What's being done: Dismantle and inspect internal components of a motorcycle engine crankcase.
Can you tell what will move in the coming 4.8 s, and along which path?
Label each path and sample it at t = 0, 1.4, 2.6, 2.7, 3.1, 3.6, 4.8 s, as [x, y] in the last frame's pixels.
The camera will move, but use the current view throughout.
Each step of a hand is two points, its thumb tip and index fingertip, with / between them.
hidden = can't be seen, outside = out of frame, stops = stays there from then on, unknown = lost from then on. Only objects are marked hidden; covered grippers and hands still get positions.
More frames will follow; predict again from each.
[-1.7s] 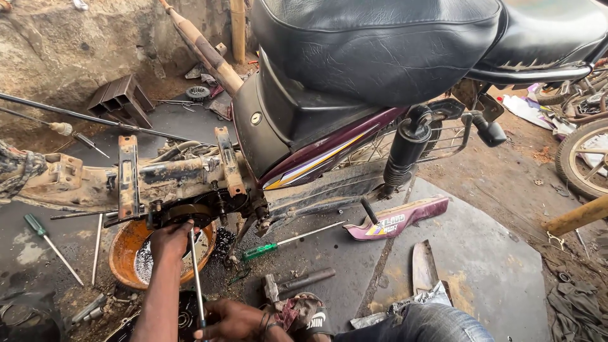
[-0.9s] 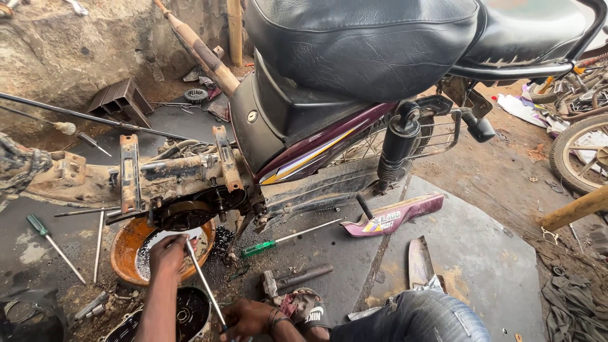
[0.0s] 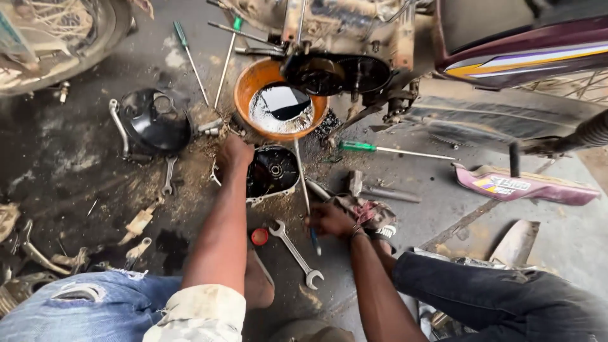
T-handle socket wrench with blue grip: [306, 198] [316, 165] [312, 162] [312, 164] [310, 165] [313, 164] [311, 169]
left hand: [252, 146]/[241, 145] [317, 138]/[317, 135] [319, 133]/[318, 135] [320, 132]/[320, 135] [320, 136]/[317, 139] [322, 138]/[321, 140] [324, 133]/[319, 126]
right hand: [305, 225]/[303, 221] [315, 189]/[307, 179] [282, 203]/[284, 199] [286, 202]/[287, 202] [297, 219]/[307, 195] [299, 200]/[298, 200] [301, 198]/[297, 189]

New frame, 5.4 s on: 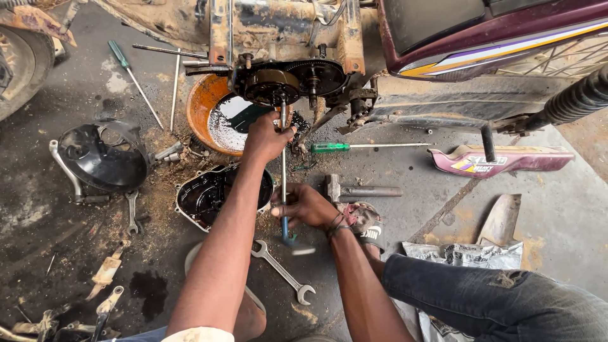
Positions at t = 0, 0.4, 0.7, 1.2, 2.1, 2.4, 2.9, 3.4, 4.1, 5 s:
T-handle socket wrench with blue grip: [283, 176] [283, 175] [280, 176] [281, 188] [277, 211] [276, 214] [305, 241] [301, 235] [302, 232] [305, 227]
left hand: [293, 132]/[281, 118] [294, 127]/[279, 114] [293, 125]/[282, 114] [280, 115]/[281, 111] [219, 162]/[220, 167] [220, 178]/[213, 180] [264, 87]/[261, 100] [280, 83]/[266, 97] stops
right hand: [275, 211]/[274, 202] [276, 210]/[276, 203] [274, 215]/[268, 200] [277, 220]/[278, 215] [302, 234]/[302, 233] [300, 245]/[299, 244] [307, 267]/[305, 264] [300, 263]/[301, 260] [300, 261]/[301, 258] [301, 255]/[302, 254]

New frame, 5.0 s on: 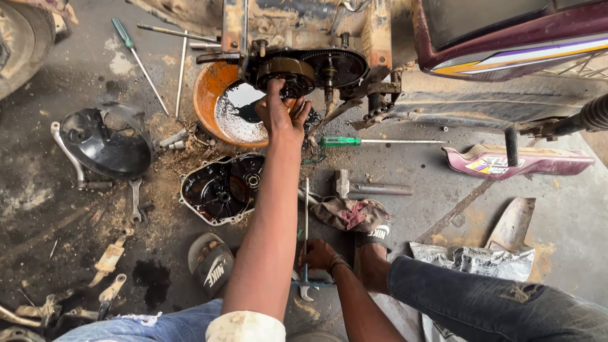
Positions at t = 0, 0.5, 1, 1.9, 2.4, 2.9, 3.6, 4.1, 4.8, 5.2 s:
dirty reddish rag: [350, 214] [350, 214] [350, 214] [338, 202] [307, 183] [322, 172] [335, 187] [345, 166] [326, 129] [359, 173]
left hand: [284, 82]/[273, 97] [288, 86]/[270, 97] [272, 133]/[257, 132] [299, 178]/[277, 166] [311, 156]/[303, 139] [346, 184]/[299, 137] [358, 204]/[302, 105] [351, 182]/[319, 116] [152, 180]/[270, 104] [325, 196]/[316, 92]
right hand: [300, 261]/[301, 259] [300, 260]/[301, 259] [300, 256]/[304, 250] [336, 201]/[344, 197] [314, 174]/[314, 153] [320, 164]/[317, 159] [320, 172]/[310, 157] [331, 148]/[321, 138] [335, 131]/[317, 97] [335, 160]/[339, 136]

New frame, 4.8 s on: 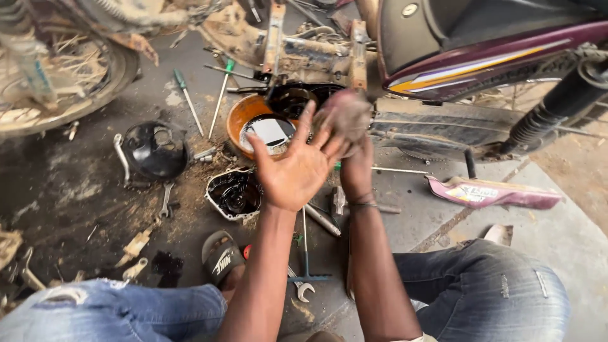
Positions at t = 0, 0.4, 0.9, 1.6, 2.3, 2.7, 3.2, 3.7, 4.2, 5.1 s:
dirty reddish rag: [344, 116] [360, 143] [352, 130] [390, 155] [345, 150] [360, 134] [343, 154] [375, 158] [325, 162] [358, 139]
left hand: [246, 133]/[313, 98] [343, 134]/[340, 94] [372, 152]/[341, 117] [364, 189]/[379, 129] [348, 150]/[344, 131] [350, 145]/[355, 138] [350, 167]/[351, 165] [366, 163]/[373, 151] [332, 153]/[336, 156] [391, 158]/[365, 105]
right hand: [349, 125]/[339, 107] [349, 156]/[352, 143] [374, 140]/[363, 128] [390, 139]/[377, 125] [371, 155]/[338, 144] [396, 149]/[351, 131] [363, 147]/[356, 136] [400, 147]/[379, 132] [360, 155]/[332, 140] [357, 144]/[349, 132]

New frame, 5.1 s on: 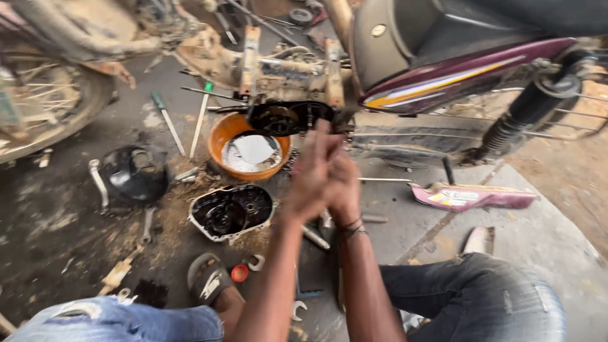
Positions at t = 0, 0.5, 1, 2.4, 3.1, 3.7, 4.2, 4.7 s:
dirty reddish rag: [325, 152] [320, 170] [338, 173] [293, 178] [261, 154] [299, 179] [277, 166] [298, 189]
left hand: [351, 170]/[327, 120] [370, 173]/[340, 125] [363, 191]/[339, 150] [319, 172]/[306, 160] [296, 165]/[293, 136] [315, 171]/[307, 160] [279, 161]/[291, 153] [318, 190]/[322, 190]
right hand: [325, 157]/[317, 145] [337, 181]/[331, 157] [339, 172]/[336, 163] [314, 183]/[308, 183] [301, 171]/[297, 163] [302, 188]/[300, 184] [306, 171]/[292, 170] [325, 170]/[309, 176]

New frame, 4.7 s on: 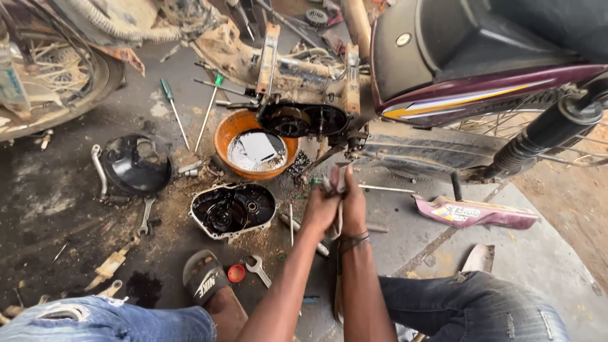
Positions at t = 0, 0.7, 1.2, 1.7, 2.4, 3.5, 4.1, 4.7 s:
dirty reddish rag: [335, 190] [324, 174] [345, 179] [320, 106] [329, 227] [314, 254] stops
left hand: [340, 190]/[343, 190] [325, 170]/[325, 181] [310, 163]/[311, 164] [295, 180]/[288, 177] [286, 179]/[280, 177] [306, 222]/[301, 187] [306, 245]/[310, 206] [306, 238]/[307, 204]
right hand: [350, 171]/[331, 176] [310, 187]/[312, 165] [360, 167]/[343, 160] [323, 119]/[317, 114] [324, 216]/[325, 217] [322, 122]/[313, 126] [336, 124]/[318, 124] [341, 161]/[332, 163]

